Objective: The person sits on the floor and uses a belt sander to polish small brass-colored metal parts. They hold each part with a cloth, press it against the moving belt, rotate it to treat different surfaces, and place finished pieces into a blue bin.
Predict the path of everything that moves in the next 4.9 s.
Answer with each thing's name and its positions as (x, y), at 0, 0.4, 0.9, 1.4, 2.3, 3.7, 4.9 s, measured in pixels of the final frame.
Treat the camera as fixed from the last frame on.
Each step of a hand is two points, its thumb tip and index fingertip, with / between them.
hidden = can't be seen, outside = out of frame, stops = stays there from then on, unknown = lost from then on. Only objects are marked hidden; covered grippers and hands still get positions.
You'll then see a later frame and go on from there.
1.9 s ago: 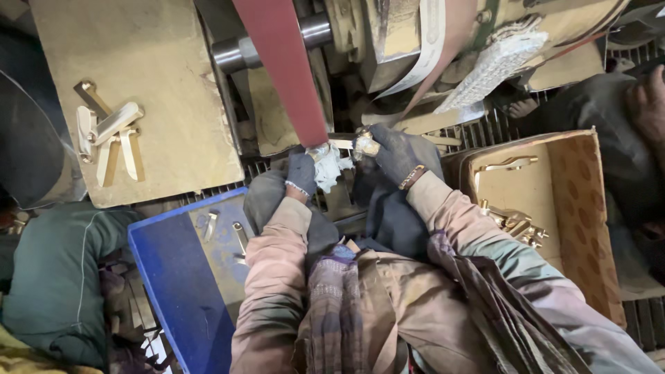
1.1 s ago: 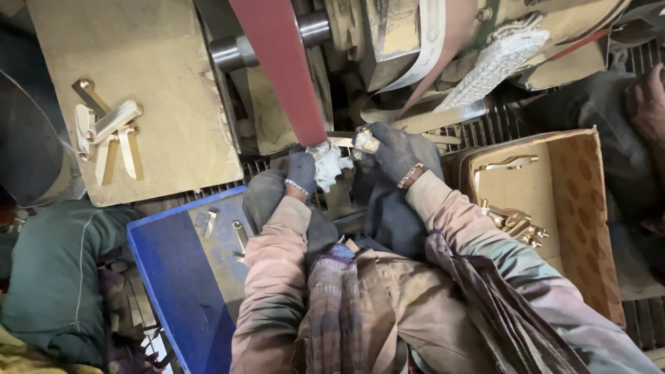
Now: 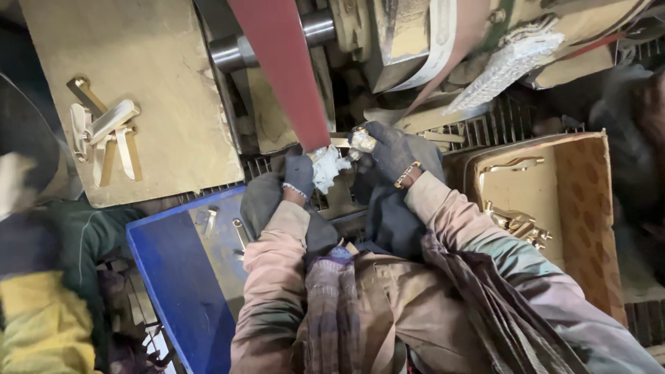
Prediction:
brass lever handle: (337, 142) (319, 150) (345, 201) (349, 210) (322, 171) (327, 174) (341, 235)
light blue cloth rag: (327, 167) (314, 172) (319, 219) (319, 222) (302, 183) (315, 180) (326, 239)
left hand: (309, 159)/(313, 148) (304, 157)/(305, 143) (314, 204)/(314, 185) (315, 209)/(313, 187) (289, 170)/(296, 160) (312, 161)/(314, 151) (329, 228)/(329, 207)
right hand: (357, 141)/(355, 142) (343, 139)/(341, 136) (368, 194)/(359, 169) (370, 199)/(357, 171) (347, 150)/(340, 147) (333, 186)/(336, 171) (347, 216)/(345, 204)

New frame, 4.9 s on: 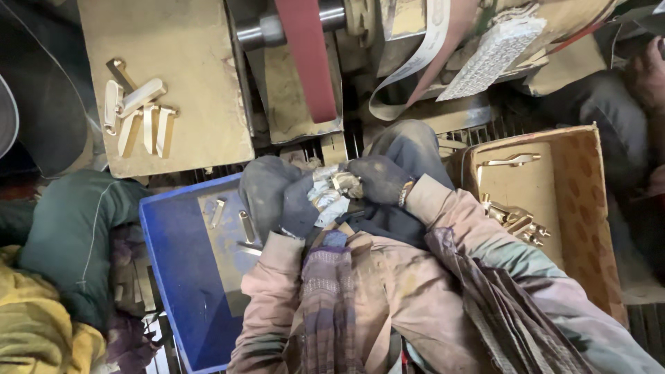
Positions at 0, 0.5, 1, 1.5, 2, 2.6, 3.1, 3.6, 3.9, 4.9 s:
brass lever handle: (341, 181) (326, 207) (320, 214) (288, 214) (212, 244) (252, 269) (250, 261) (247, 252) (247, 252) hidden
brass lever handle: (163, 131) (163, 131) (163, 131) (163, 131) (163, 131) (163, 131) (163, 131) (163, 131) (161, 127) (191, 143)
light blue cloth rag: (327, 203) (310, 230) (307, 228) (283, 225) (232, 257) (264, 279) (264, 260) (181, 170) hidden hidden
left hand: (330, 192)/(331, 173) (316, 206)/(307, 185) (306, 203)/(295, 182) (261, 208)/(267, 187) (193, 253)/(212, 229) (245, 271)/(255, 264) (246, 261)/(254, 256) (164, 160)/(152, 149) (163, 144)/(157, 134) (197, 164)/(186, 154)
right hand: (348, 185)/(347, 174) (362, 202)/(359, 184) (340, 220)/(335, 197) (341, 213)/(334, 187) (340, 206)/(336, 189) (334, 202)/(335, 187) (334, 196)/(339, 184) (331, 192)/(326, 174) (330, 191)/(332, 178) (339, 191)/(344, 181)

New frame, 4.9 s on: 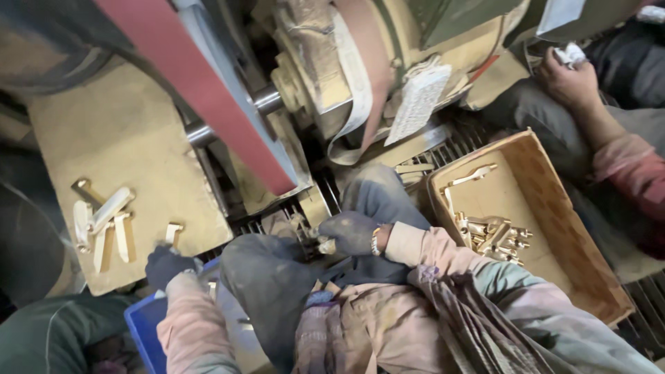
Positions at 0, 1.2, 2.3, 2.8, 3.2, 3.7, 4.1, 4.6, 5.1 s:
brass lever handle: (171, 238) (318, 284) (304, 262) (278, 216) (282, 213) (286, 207) (291, 232) (325, 265) (332, 272)
light blue cloth rag: hidden (278, 322) (276, 302) (262, 249) (266, 240) (271, 235) (273, 269) (305, 306) (307, 308)
left hand: (181, 258)/(169, 252) (252, 300)/(261, 277) (266, 287)/(261, 281) (256, 233)/(255, 220) (255, 224)/(258, 217) (256, 219)/(257, 211) (262, 251)/(268, 235) (314, 297)/(297, 275) (314, 298)/(300, 277)
right hand: (321, 249)/(324, 237) (330, 296)/(313, 273) (330, 255)/(312, 243) (298, 208)/(295, 205) (296, 203)/(295, 205) (295, 198)/(293, 198) (315, 207)/(303, 209) (345, 253)/(326, 232) (354, 275)/(336, 250)

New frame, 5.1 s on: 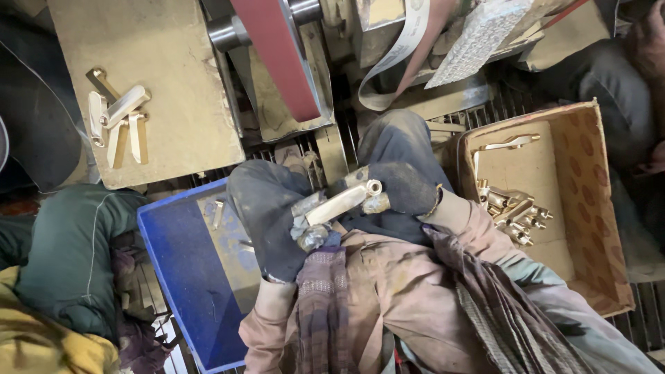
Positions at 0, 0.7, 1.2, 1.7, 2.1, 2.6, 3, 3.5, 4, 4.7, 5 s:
brass lever handle: (342, 203) (328, 142) (324, 122) (310, 126) (303, 126) (315, 126) (308, 124) (319, 124) (322, 121) (310, 124) (327, 120)
light blue cloth rag: (311, 231) (305, 172) (308, 148) (298, 151) (293, 150) (306, 151) (299, 150) (311, 149) (312, 147) (302, 150) (317, 146)
left hand: (320, 223)/(309, 199) (306, 155)/(311, 140) (303, 131)/(310, 131) (288, 128)/(296, 126) (279, 128)/(291, 126) (296, 133)/(300, 128) (282, 132)/(288, 123) (296, 130)/(298, 120) (304, 131)/(309, 124) (285, 128)/(294, 123) (314, 129)/(318, 130)
right hand: (365, 209)/(351, 180) (349, 153)/(353, 132) (339, 130)/(345, 111) (324, 129)/(332, 112) (318, 128)/(324, 112) (329, 123)/(335, 114) (324, 119)/(326, 113) (335, 119)/(337, 119) (338, 119)/(339, 120) (325, 119)/(326, 121) (343, 118)/(342, 119)

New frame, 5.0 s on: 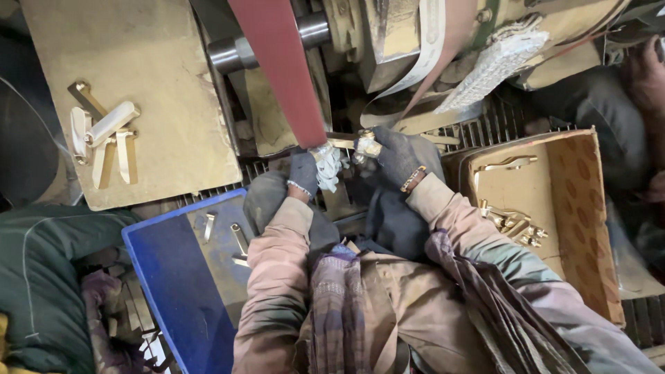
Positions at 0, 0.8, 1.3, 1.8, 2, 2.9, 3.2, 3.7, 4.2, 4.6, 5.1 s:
brass lever handle: (341, 142) (327, 142) (364, 203) (364, 212) (366, 213) (357, 219) (344, 198) (326, 164) (324, 163) (334, 177) (339, 195)
light blue cloth rag: (327, 166) (313, 166) (331, 231) (334, 246) (335, 249) (329, 245) (324, 215) (311, 175) (310, 171) (315, 190) (326, 212)
left hand: (325, 149)/(329, 150) (299, 151)/(306, 141) (330, 218)/(338, 198) (341, 237)/(340, 211) (345, 240)/(341, 214) (341, 236)/(336, 209) (333, 214)/(332, 192) (313, 160)/(315, 151) (310, 154)/(314, 149) (315, 179)/(319, 165) (321, 208)/(324, 195)
right hand: (362, 145)/(360, 146) (348, 138)/(344, 140) (389, 206)/(387, 184) (397, 188)/(378, 180) (391, 203)/(376, 184) (370, 225)/(360, 206) (352, 221)/(351, 197) (330, 194)/(335, 175) (329, 187)/(325, 179) (339, 196)/(335, 176) (343, 198)/(335, 182)

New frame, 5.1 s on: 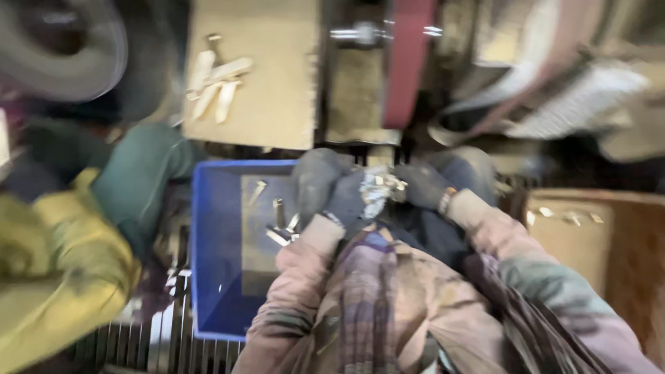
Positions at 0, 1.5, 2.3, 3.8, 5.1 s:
brass lever handle: (390, 184) (282, 258) (285, 249) hidden (278, 251)
light blue cloth rag: (374, 193) hidden hidden (335, 195) (230, 138)
left hand: (372, 188)/(377, 178) (294, 254)/(297, 258) (303, 250)/(299, 252) (339, 197)/(332, 183) (235, 137)/(226, 130)
right hand: (391, 189)/(387, 174) (391, 183)/(398, 171) (394, 181)/(402, 169) (403, 176)/(401, 170) (381, 177)/(376, 177)

